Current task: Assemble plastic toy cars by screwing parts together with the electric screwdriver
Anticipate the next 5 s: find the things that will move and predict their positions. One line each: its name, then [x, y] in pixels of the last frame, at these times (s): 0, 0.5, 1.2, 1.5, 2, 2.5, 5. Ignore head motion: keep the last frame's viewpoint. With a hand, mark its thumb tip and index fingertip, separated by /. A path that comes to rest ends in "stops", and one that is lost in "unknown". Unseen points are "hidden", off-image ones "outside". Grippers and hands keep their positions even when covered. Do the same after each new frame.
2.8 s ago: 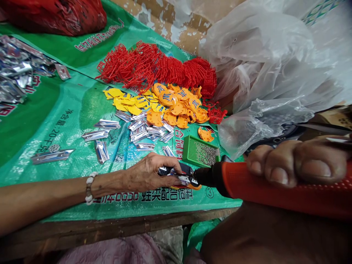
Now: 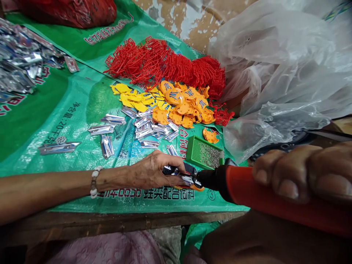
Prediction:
orange electric screwdriver: hidden hidden outside [340, 70] [340, 70] [340, 70] hidden
assembled orange and yellow toy car: [183, 176] [183, 175] [187, 176] [192, 167] [202, 181] [205, 180] hidden
left hand: [187, 184]/[189, 178] [186, 186]/[186, 177] [183, 187]/[191, 164] [185, 177]/[193, 164] [205, 188]/[198, 159] [204, 204]/[193, 153] outside

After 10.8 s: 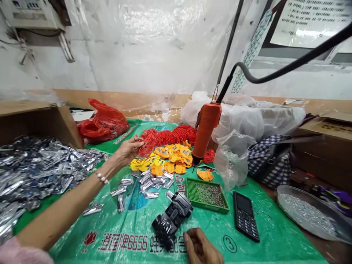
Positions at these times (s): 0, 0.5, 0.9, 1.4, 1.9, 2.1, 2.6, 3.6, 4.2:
black toy car chassis: [172, 219] [172, 219] [171, 216] [168, 210] [167, 214] [168, 216] [162, 216] [181, 218] [176, 217]
red plastic car frame: [144, 147] [189, 263] [199, 241] [202, 239] [205, 236] [211, 223] [170, 220] [180, 222] [177, 224]
left hand: [145, 140]/[145, 139] [183, 245]/[184, 238] [175, 215]/[175, 201] [154, 225]/[170, 200] [160, 226]/[171, 203] [165, 236]/[168, 194] [165, 241]/[160, 185] [174, 228]/[179, 220] [172, 228]/[178, 220]

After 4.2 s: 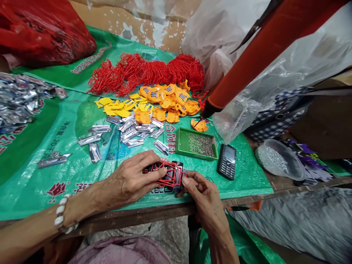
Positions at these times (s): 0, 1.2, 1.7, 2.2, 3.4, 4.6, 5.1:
black toy car chassis: [167, 178] [171, 179] [173, 177] [173, 177] [170, 180] [174, 178] [174, 176]
orange plastic car hood: [200, 125] [200, 125] [196, 123] [205, 122] [184, 176] stops
left hand: [159, 180]/[167, 173] [166, 187]/[170, 171] [167, 186]/[174, 167] [167, 187]/[168, 171] [169, 185]/[180, 170] [167, 183]/[183, 177] [166, 181]/[182, 175]
right hand: [182, 175]/[178, 178] [189, 169]/[181, 173] [191, 124]/[193, 121] [203, 127]/[202, 125] [186, 187]/[191, 165] [195, 173]/[185, 173] [192, 172]/[189, 182]

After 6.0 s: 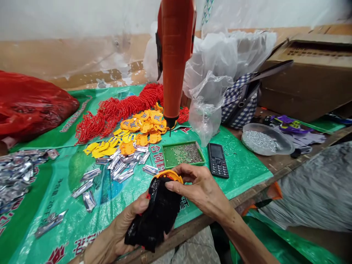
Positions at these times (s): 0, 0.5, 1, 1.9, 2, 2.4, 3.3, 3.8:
orange electric screwdriver: [175, 55] [175, 55] [175, 55] [175, 55] [175, 55] [175, 55] [187, 58] [204, 78]
black toy car chassis: [155, 215] [156, 217] [153, 215] [153, 213] [152, 213] [156, 204] [157, 197] [162, 195]
red plastic car frame: [149, 197] [150, 202] [145, 200] [140, 206] [140, 207] [145, 203] [154, 193] [159, 190]
orange plastic car hood: [168, 176] [170, 182] [167, 176] [167, 175] [167, 175] [167, 186] [167, 193] [171, 191]
left hand: [148, 197]/[169, 187] [152, 206]/[173, 192] [150, 199]/[164, 200] [152, 194]/[166, 181] [152, 195]/[167, 181] [155, 208]/[161, 184] [153, 204]/[166, 193] [157, 202]/[170, 192]
right hand: [165, 183]/[167, 180] [171, 190]/[173, 190] [168, 181]/[172, 185] [168, 179]/[162, 176] [168, 178]/[162, 176] [178, 179]/[175, 167] [153, 76]/[165, 71] [165, 101]/[173, 99]

